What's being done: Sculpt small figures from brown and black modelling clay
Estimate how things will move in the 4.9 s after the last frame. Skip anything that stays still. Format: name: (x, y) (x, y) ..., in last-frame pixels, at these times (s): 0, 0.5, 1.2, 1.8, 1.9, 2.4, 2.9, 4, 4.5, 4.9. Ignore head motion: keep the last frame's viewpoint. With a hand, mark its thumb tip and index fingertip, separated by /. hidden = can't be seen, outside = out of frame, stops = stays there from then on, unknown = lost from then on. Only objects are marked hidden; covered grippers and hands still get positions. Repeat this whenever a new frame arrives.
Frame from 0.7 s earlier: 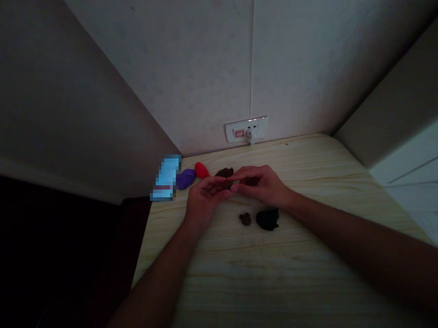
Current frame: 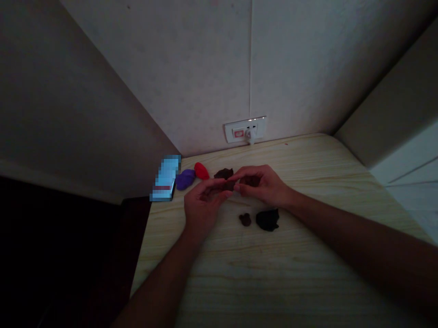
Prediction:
left hand: (232, 192)/(224, 181) (230, 193)/(228, 185) (226, 184)/(228, 176) (231, 188)/(229, 178) stops

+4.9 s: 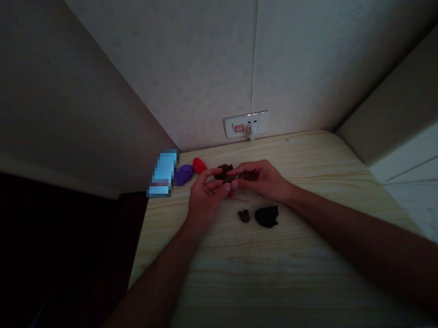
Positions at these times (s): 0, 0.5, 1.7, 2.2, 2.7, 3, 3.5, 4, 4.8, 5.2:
right hand: (234, 187)/(227, 175) (234, 185)/(228, 174) (235, 179)/(231, 172) (234, 181)/(230, 174) (234, 184)/(231, 176) (234, 182)/(232, 175) (235, 176)/(231, 173) (234, 185)/(228, 174) stops

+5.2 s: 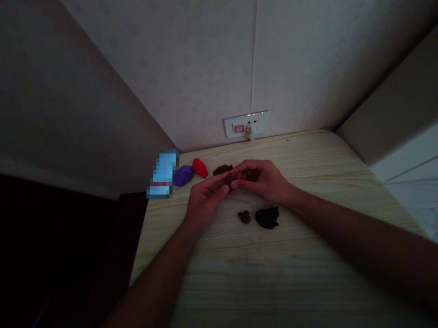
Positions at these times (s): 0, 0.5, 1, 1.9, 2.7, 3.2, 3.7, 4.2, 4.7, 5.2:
rounded brown clay piece: (229, 180) (234, 173) (242, 167) (243, 167) (229, 182) (228, 182) (228, 183) (229, 181) (228, 183) (229, 185)
small brown clay head with ears: (244, 217) (244, 217) (244, 217) (225, 190) (219, 181) stops
left hand: (230, 187)/(229, 172) (231, 189)/(225, 170) (247, 224)/(245, 205) (235, 199)/(226, 178) (223, 186)/(216, 172) (225, 188)/(216, 175) (226, 188)/(218, 175) (226, 188)/(218, 172) stops
right hand: (233, 188)/(230, 176) (235, 181)/(233, 171) (243, 164)/(239, 161) (242, 163)/(234, 160) (233, 187)/(228, 178) (233, 188)/(229, 179) (232, 189)/(228, 182) (233, 187)/(228, 177) (232, 188)/(229, 180) (232, 190)/(228, 182)

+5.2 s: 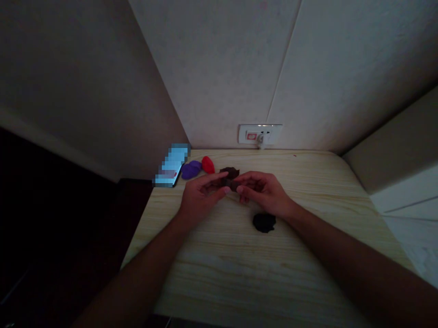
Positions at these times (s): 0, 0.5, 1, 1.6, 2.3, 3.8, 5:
left hand: (232, 189)/(228, 173) (232, 190)/(229, 173) (232, 189)/(228, 177) (232, 191)/(228, 177) (233, 196)/(227, 185) stops

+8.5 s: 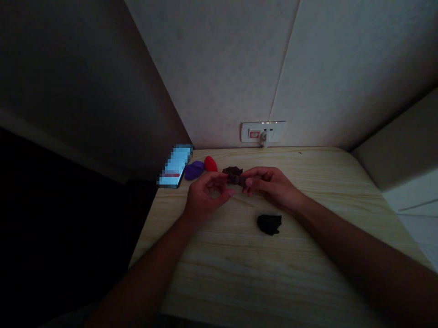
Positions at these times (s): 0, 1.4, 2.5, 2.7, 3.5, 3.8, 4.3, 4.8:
small brown clay head with ears: (232, 179) (231, 189) stops
left hand: (235, 193)/(227, 177) (233, 196)/(233, 185) stops
right hand: (245, 184)/(241, 178) (242, 194)/(239, 187) stops

